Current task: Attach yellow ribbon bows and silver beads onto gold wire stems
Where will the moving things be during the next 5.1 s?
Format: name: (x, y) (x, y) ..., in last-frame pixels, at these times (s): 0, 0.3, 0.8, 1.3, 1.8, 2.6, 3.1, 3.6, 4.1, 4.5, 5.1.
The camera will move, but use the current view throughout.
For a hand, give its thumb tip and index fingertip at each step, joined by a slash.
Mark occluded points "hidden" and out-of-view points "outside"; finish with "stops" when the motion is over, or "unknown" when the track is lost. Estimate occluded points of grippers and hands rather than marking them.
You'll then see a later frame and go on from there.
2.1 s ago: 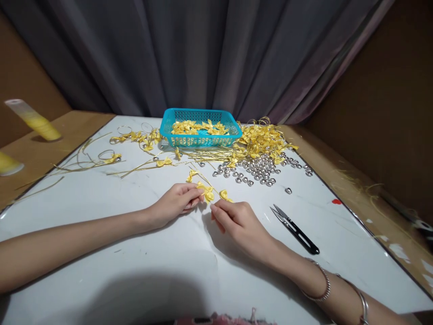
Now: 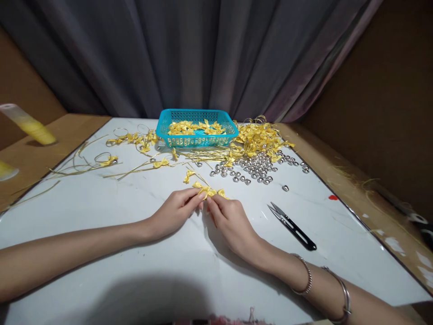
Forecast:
yellow ribbon bow: (208, 192) (210, 192) (209, 193) (205, 192) (205, 194) (207, 192) (208, 192) (209, 193) (209, 191) (209, 198) (212, 216)
left hand: (205, 194)/(198, 209) (206, 193)/(207, 197) (206, 196)/(206, 206) (202, 188)/(195, 201) (203, 191)/(195, 205) (204, 192)/(198, 206) (206, 193)/(199, 210) (208, 197)/(206, 214) (203, 193)/(206, 198) (206, 194)/(204, 205) (213, 208)/(212, 217)
right hand: (209, 198)/(208, 215) (211, 199)/(209, 215) (210, 203)/(211, 219) (208, 204)/(216, 226) (208, 208)/(219, 225) (207, 205)/(214, 225) (207, 204)/(212, 225) (207, 201)/(214, 221) (207, 202)/(216, 215) (204, 212)/(219, 214) (207, 195)/(213, 206)

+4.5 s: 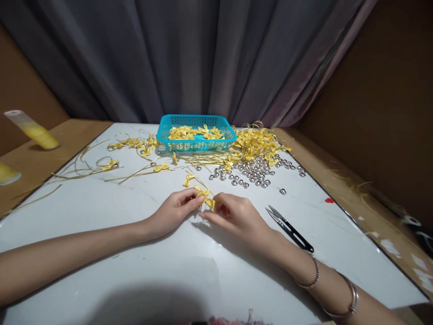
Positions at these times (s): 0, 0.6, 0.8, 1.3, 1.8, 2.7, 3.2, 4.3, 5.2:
yellow ribbon bow: (208, 200) (211, 218) (211, 209) (211, 214) (211, 221) (213, 224) (211, 225) (210, 224) (210, 213)
gold wire stem: hidden hidden hidden (214, 199) (241, 183) (248, 198) (218, 189) (221, 189) (224, 167)
left hand: (205, 197)/(203, 208) (212, 210)/(211, 220) (209, 206)/(216, 197) (210, 205)/(212, 228) (211, 209)/(209, 230) (214, 217)/(211, 235) (213, 217)/(209, 237) (212, 216)/(206, 236) (211, 206)/(209, 223)
right hand: (203, 214)/(217, 216) (205, 197)/(211, 209) (209, 194)/(221, 206) (211, 198)/(220, 208) (256, 154)/(267, 168) (248, 167)/(257, 178) (225, 175)/(222, 169) (232, 180)/(231, 185) (223, 166)/(233, 166)

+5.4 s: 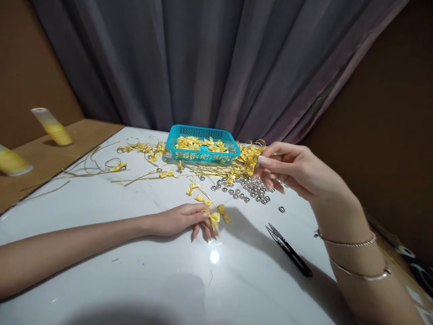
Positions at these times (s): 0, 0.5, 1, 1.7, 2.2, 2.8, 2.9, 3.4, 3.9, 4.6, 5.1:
yellow ribbon bow: (214, 218) (215, 221) (210, 201) (204, 195) hidden hidden hidden (203, 191) (205, 191) (203, 188) (198, 181)
gold wire stem: (250, 173) (239, 213) (219, 209) (201, 216) hidden hidden hidden (204, 217) (207, 208) (206, 205) (199, 208)
silver bead: (258, 165) (272, 216) (220, 214) (201, 228) (200, 224) (201, 226) (201, 227) (202, 228) (215, 219) (214, 229) (200, 232)
left hand: (215, 213)/(213, 228) (215, 214)/(207, 226) (207, 198)/(208, 207) (204, 195)/(201, 204) (205, 197)/(199, 202) (206, 205)/(197, 209) (205, 204)/(198, 209) (203, 194)/(198, 201) (203, 190)/(201, 201) (198, 188)/(196, 198) (195, 182)/(192, 192)
right hand: (259, 161)/(263, 166) (286, 214)/(275, 213) (217, 215)/(218, 214) (198, 207)/(198, 215) (187, 218)/(186, 218) (190, 214)/(185, 216) (191, 215)/(187, 216) (200, 208)/(196, 209) (204, 211)/(216, 216) (207, 214)/(211, 223) (195, 219)/(203, 225)

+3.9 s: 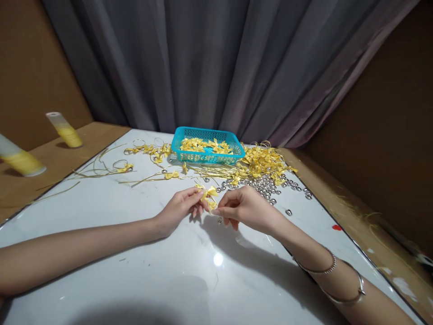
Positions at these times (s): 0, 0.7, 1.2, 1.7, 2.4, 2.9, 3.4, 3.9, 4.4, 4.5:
yellow ribbon bow: (210, 193) (208, 190) (203, 183) (210, 197) (211, 199) (211, 199) (212, 201) (212, 200) (208, 196) (208, 197)
silver bead: (220, 221) (220, 232) (205, 234) hidden hidden hidden hidden hidden (215, 226) (215, 226)
left hand: (208, 192)/(206, 203) (203, 190)/(201, 200) (200, 183)/(197, 193) (204, 194)/(200, 207) (207, 194)/(201, 208) (206, 195)/(200, 209) (206, 201)/(202, 213) (203, 203)/(208, 210) (204, 196)/(198, 208) (204, 197)/(198, 208)
right hand: (210, 213)/(222, 219) (213, 216)/(216, 225) (201, 222)/(208, 227) (208, 210)/(214, 222) (209, 209)/(215, 222) (210, 212)/(216, 222) (208, 212)/(217, 220) (210, 205)/(211, 219) stops

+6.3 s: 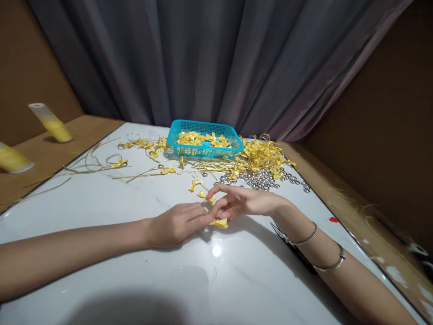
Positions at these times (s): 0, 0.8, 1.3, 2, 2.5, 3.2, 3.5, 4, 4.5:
yellow ribbon bow: (219, 223) (219, 233) (219, 230) (220, 246) (219, 237) (217, 221) (219, 235) (218, 231) (219, 220)
gold wire stem: hidden (220, 216) (222, 219) (218, 230) (217, 224) (215, 213) (225, 201) (233, 191) (229, 188)
silver bead: hidden hidden hidden hidden hidden (207, 230) (216, 244) (215, 235) (218, 227)
left hand: (202, 223)/(219, 224) (204, 231)/(216, 234) (198, 225)/(214, 231) (206, 241)/(216, 246) (203, 234)/(216, 236) (201, 222)/(214, 226) (203, 235)/(215, 237) (203, 233)/(215, 236) (212, 217)/(209, 231)
right hand: (222, 216)/(208, 202) (224, 232)/(206, 218) (234, 220)/(213, 204) (224, 222)/(205, 204) (227, 209)/(233, 222) (212, 209)/(225, 217) (229, 175)/(237, 186) (241, 164)/(249, 171) (238, 162)/(239, 169)

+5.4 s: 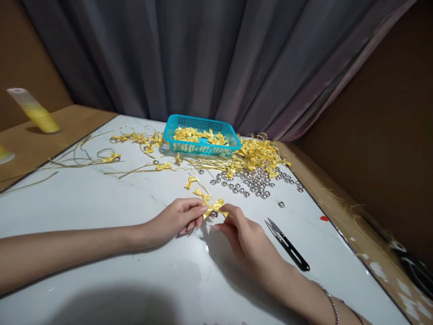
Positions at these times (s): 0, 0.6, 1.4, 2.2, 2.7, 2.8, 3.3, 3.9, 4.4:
yellow ribbon bow: (214, 209) (212, 215) (214, 218) stops
gold wire stem: (206, 229) (227, 246) (228, 247) (220, 247) (222, 254) (222, 255) (217, 250) (217, 251) (223, 253)
silver bead: (214, 215) (216, 221) (216, 225) hidden hidden hidden (215, 225) (216, 224) hidden
left hand: (211, 207)/(200, 222) (212, 213)/(203, 228) (214, 216)/(209, 229) (218, 214)/(207, 227) (217, 216)/(207, 229) (216, 216)/(208, 230) (213, 215)/(206, 230) (216, 214)/(207, 228) (214, 212)/(204, 227)
right hand: (223, 226)/(216, 213) (216, 215)/(223, 227) (214, 219)/(222, 227) (214, 226)/(216, 236) (218, 224)/(219, 236) (216, 228)/(219, 232) (210, 232)/(218, 223) (212, 229)/(218, 224) (215, 222)/(212, 232)

